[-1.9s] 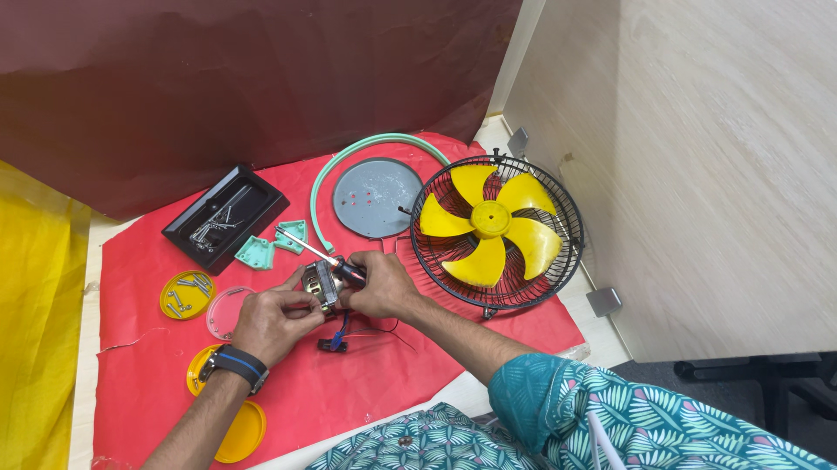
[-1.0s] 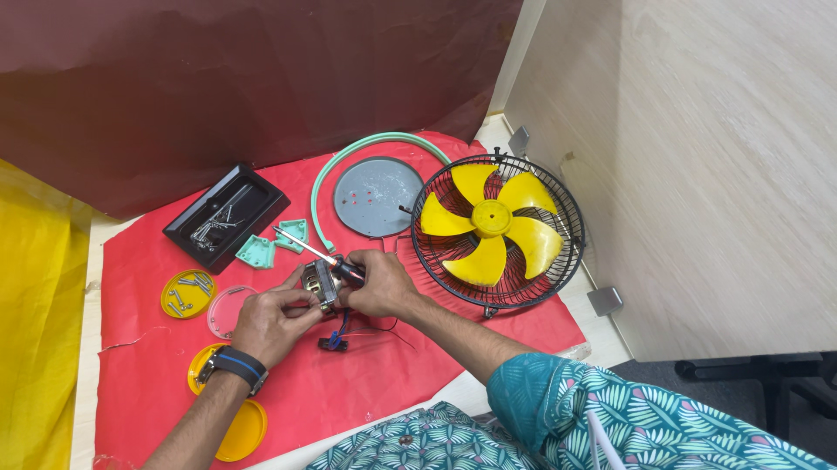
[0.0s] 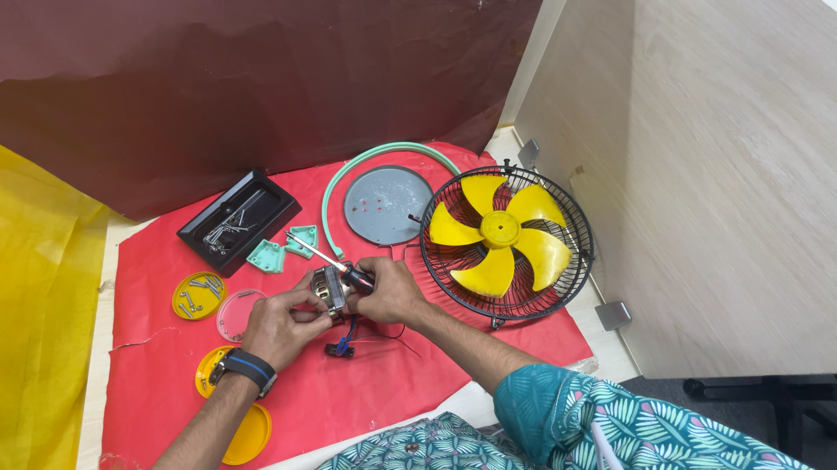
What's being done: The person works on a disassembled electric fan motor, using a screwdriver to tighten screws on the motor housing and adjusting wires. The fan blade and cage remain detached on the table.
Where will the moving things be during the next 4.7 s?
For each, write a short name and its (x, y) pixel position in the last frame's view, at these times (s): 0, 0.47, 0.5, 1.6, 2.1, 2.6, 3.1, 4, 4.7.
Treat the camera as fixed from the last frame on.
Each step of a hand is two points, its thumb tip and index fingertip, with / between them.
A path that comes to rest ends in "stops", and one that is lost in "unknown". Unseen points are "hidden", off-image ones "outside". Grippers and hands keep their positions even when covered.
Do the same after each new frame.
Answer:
screwdriver with black and red handle: (336, 264) (337, 263) (336, 263) (336, 263) (338, 264) (373, 266) (395, 288) stops
right hand: (347, 309)/(360, 292) (345, 311)/(358, 289) (345, 311)/(358, 288) (347, 313)/(359, 292) (347, 308)/(362, 293) (392, 283)/(394, 269) (431, 291)/(413, 281) (428, 287)/(412, 279) (420, 290)/(407, 280)

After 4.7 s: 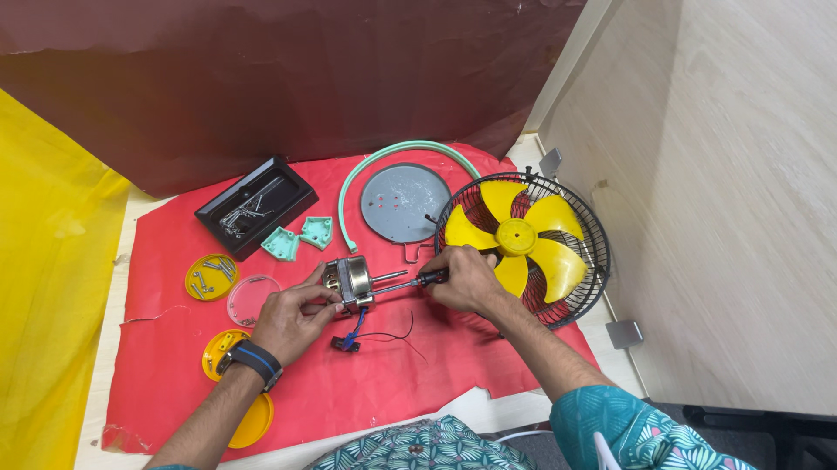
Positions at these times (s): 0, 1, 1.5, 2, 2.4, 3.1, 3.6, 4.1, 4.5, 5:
screwdriver with black and red handle: (411, 283) (415, 286) (423, 268) (422, 286) (413, 292) (409, 286) (412, 283) (412, 282) (415, 286) (414, 289)
right hand: (435, 289)/(423, 278) (438, 289)/(433, 283) (430, 283)/(453, 291) (439, 299)/(447, 280) (428, 309)/(433, 288) (424, 303)/(426, 281) (439, 289)/(433, 272) (435, 288)/(427, 275) (438, 295)/(437, 272) (437, 301)/(435, 277)

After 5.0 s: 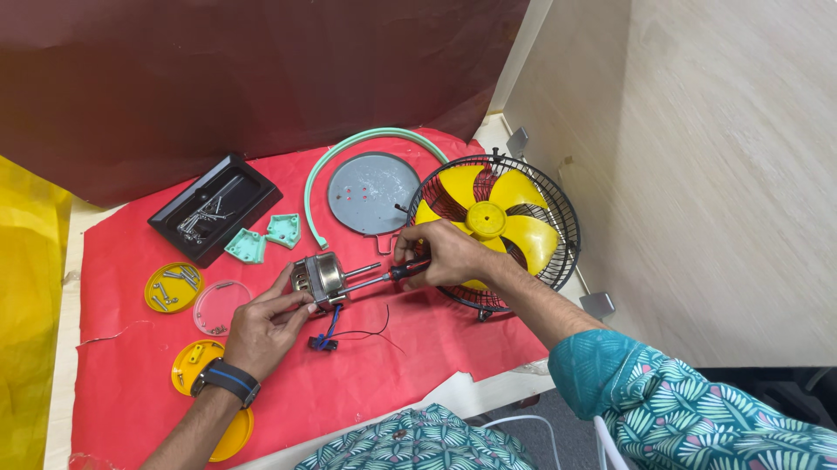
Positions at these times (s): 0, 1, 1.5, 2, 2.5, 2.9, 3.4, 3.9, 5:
screwdriver with black and red handle: (386, 277) (382, 227) (351, 230) (349, 231) (370, 242) stops
left hand: (309, 309)/(310, 299) (310, 308)/(311, 298) (298, 309)/(282, 286) (303, 260)/(303, 252) (305, 260)/(306, 259) stops
right hand: (410, 287)/(406, 263) (389, 262)/(401, 266) (346, 284)/(359, 270) (375, 247)/(365, 226) (405, 244)/(387, 230) stops

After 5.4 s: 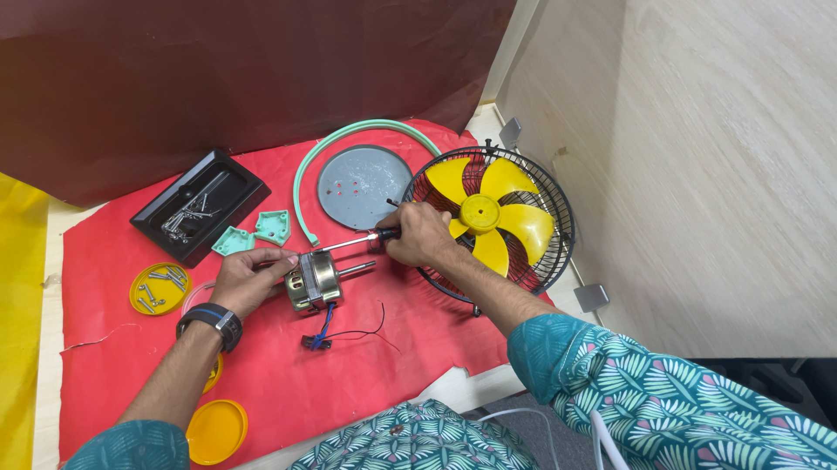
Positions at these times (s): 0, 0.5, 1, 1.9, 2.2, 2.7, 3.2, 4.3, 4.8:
screwdriver with black and red handle: (364, 239) (364, 239) (368, 239) (373, 239) (374, 239) (369, 228) (327, 228) (344, 222) (341, 235)
left hand: (293, 259)/(294, 259) (290, 260)/(293, 259) (294, 261)/(297, 262) (295, 263)/(298, 263) (297, 263)/(300, 263) (288, 257)/(295, 252) (301, 257)/(300, 277) (321, 311)/(299, 260) (318, 324)/(300, 266)
right hand: (398, 245)/(380, 230) (396, 242)/(385, 224) (392, 244)/(390, 229) (400, 243)/(393, 227) (400, 248)/(394, 227) (394, 230)/(404, 238) (335, 268)/(343, 260) (320, 298)/(347, 267) (330, 313)/(350, 280)

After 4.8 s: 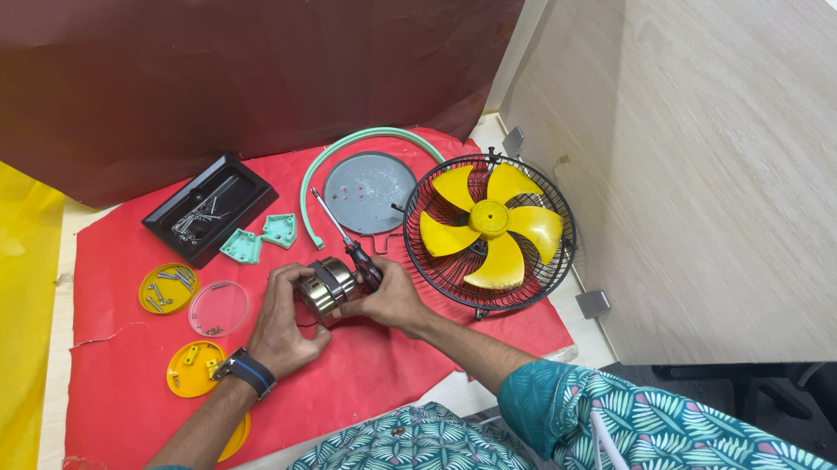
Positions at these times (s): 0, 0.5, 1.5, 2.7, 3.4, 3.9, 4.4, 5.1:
screwdriver with black and red handle: (347, 239) (349, 237) (354, 228) (351, 211) (350, 227) (368, 219) (367, 223) (338, 226)
long silver screw: hidden hidden hidden (291, 244) (332, 288) (345, 294) (337, 296) (327, 299)
left hand: (323, 326)/(307, 269) (280, 282)/(271, 262) (190, 285)/(172, 292) (280, 242)/(284, 241) (322, 299)/(325, 287) (344, 308)/(332, 272) (344, 320)/(327, 266) (317, 305)/(316, 293)
right hand: (335, 315)/(355, 283) (345, 270)/(370, 287) (363, 257)/(376, 262) (356, 263)/(364, 254) (350, 280)/(370, 266) (365, 278)/(382, 259) (369, 279)/(384, 264) (340, 282)/(358, 271)

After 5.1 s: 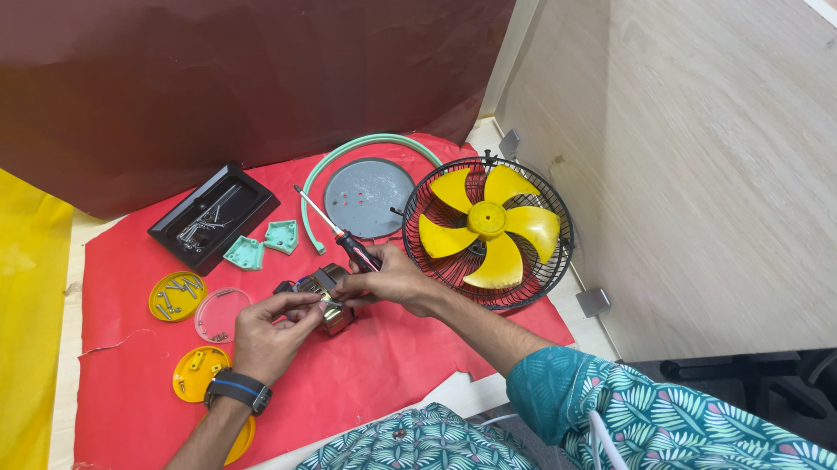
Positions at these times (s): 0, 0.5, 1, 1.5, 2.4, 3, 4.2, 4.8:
screwdriver with black and red handle: (337, 231) (351, 233) (359, 234) (364, 249) (345, 244) (342, 242) (384, 257) (376, 235)
metal fan motor with wires: (328, 299) (329, 298) (332, 298) (332, 300) (294, 324) (312, 314) (322, 305) (340, 294)
long silver screw: (328, 303) (325, 311) (322, 319) (276, 290) (251, 303) hidden (271, 278) (300, 272)
left hand: (319, 309)/(317, 297) (318, 318)/(312, 311) (319, 328)/(312, 321) (272, 300)/(285, 301) (252, 309)/(266, 304) (279, 306)/(307, 294) (272, 286)/(272, 289) (298, 280)/(303, 281)
right hand: (341, 286)/(358, 275) (355, 292)/(367, 276) (364, 290)/(376, 275) (345, 293)/(358, 287) (339, 311)/(351, 290) (325, 330)/(335, 280) (354, 286)/(355, 291) (365, 270)/(380, 285)

